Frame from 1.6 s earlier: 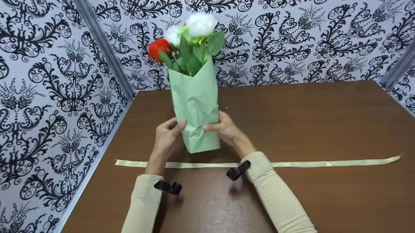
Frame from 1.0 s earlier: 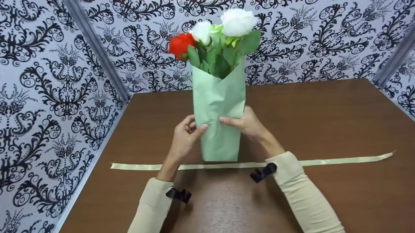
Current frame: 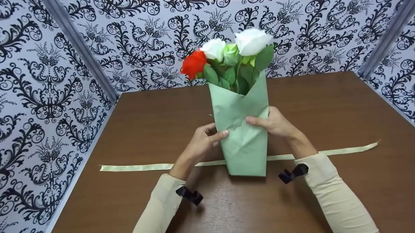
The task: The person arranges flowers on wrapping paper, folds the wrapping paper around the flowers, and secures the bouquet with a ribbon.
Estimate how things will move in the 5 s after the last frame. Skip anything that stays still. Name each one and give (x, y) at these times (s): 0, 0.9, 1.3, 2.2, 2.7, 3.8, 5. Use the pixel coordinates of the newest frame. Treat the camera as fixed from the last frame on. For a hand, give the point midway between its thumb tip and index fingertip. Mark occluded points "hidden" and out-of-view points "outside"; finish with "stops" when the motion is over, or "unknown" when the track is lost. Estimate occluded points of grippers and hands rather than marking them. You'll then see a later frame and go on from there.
flower bouquet wrapped in green paper: (239, 109) (241, 143) (240, 148) (241, 152) stops
left hand: (230, 132) (226, 152) (221, 153) (218, 152) (199, 162) (186, 167) (211, 155)
right hand: (247, 121) (246, 145) (244, 150) (255, 137) (281, 152) (320, 157) (302, 150)

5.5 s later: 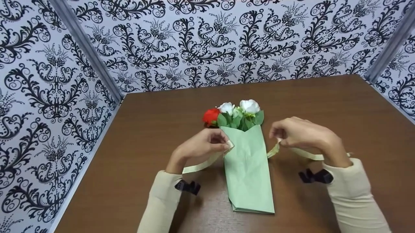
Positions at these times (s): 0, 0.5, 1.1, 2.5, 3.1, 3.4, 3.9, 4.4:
pale yellow satin ribbon: (270, 154) (263, 145) (259, 146) (234, 139) (231, 138) (230, 139) (233, 138) (236, 136)
left hand: (230, 149) (231, 146) (231, 144) (231, 139) (225, 139) stops
right hand: (279, 144) (257, 134) (242, 137) (233, 137) (234, 140) (233, 143) (240, 138) (243, 136)

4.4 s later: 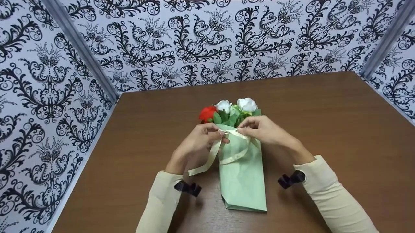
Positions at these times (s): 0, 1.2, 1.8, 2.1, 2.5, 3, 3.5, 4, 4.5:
pale yellow satin ribbon: (233, 134) (236, 142) (240, 151) (240, 153) (242, 153) stops
left hand: (225, 137) (218, 147) (200, 155) (189, 157) (173, 159) (170, 158) (181, 151) (221, 151) (219, 162)
right hand: (240, 133) (267, 143) (294, 154) (300, 155) (312, 158) (314, 158) (300, 152) (273, 153) (275, 162)

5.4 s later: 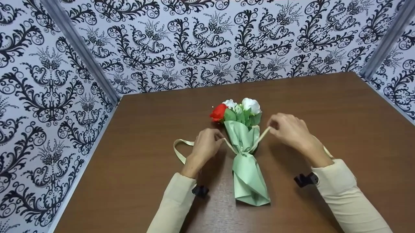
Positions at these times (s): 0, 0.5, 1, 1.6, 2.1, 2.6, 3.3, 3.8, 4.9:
pale yellow satin ribbon: (244, 153) (244, 153) (245, 152) (246, 152) (245, 151) (243, 150) (241, 150) (236, 148) (238, 146)
left hand: (225, 142) (229, 141) (232, 143) (233, 144) (236, 150) (236, 148) (236, 148) (237, 130) (217, 152)
right hand: (272, 131) (261, 127) (260, 116) (264, 118) (248, 129) (252, 125) (238, 147) (239, 144) (242, 141)

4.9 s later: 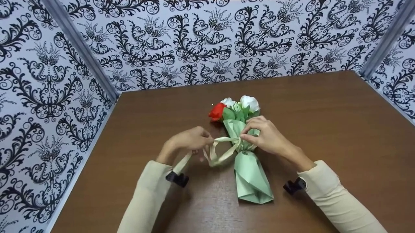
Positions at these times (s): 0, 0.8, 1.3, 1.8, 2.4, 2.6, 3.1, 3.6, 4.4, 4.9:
pale yellow satin ribbon: (238, 144) (244, 149) (242, 149) (241, 148) (243, 149) (242, 149) (247, 150) (245, 149) (242, 147) (239, 147)
left hand: (216, 149) (244, 159) (242, 142) (240, 141) (231, 141) (230, 144) (244, 151) (239, 152) (238, 144) (235, 143)
right hand: (242, 138) (243, 139) (242, 138) (244, 150) (267, 152) (265, 151) (261, 149) (259, 147) (242, 144) (238, 147)

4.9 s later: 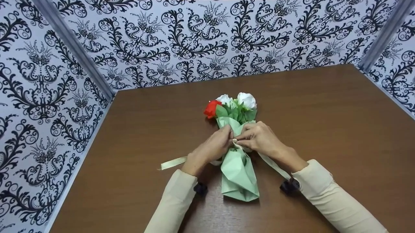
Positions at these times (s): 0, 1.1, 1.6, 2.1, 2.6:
left hand: (233, 141) (237, 148) (236, 148) (228, 148) unknown
right hand: (236, 144) (251, 141) (254, 140) (256, 141) unknown

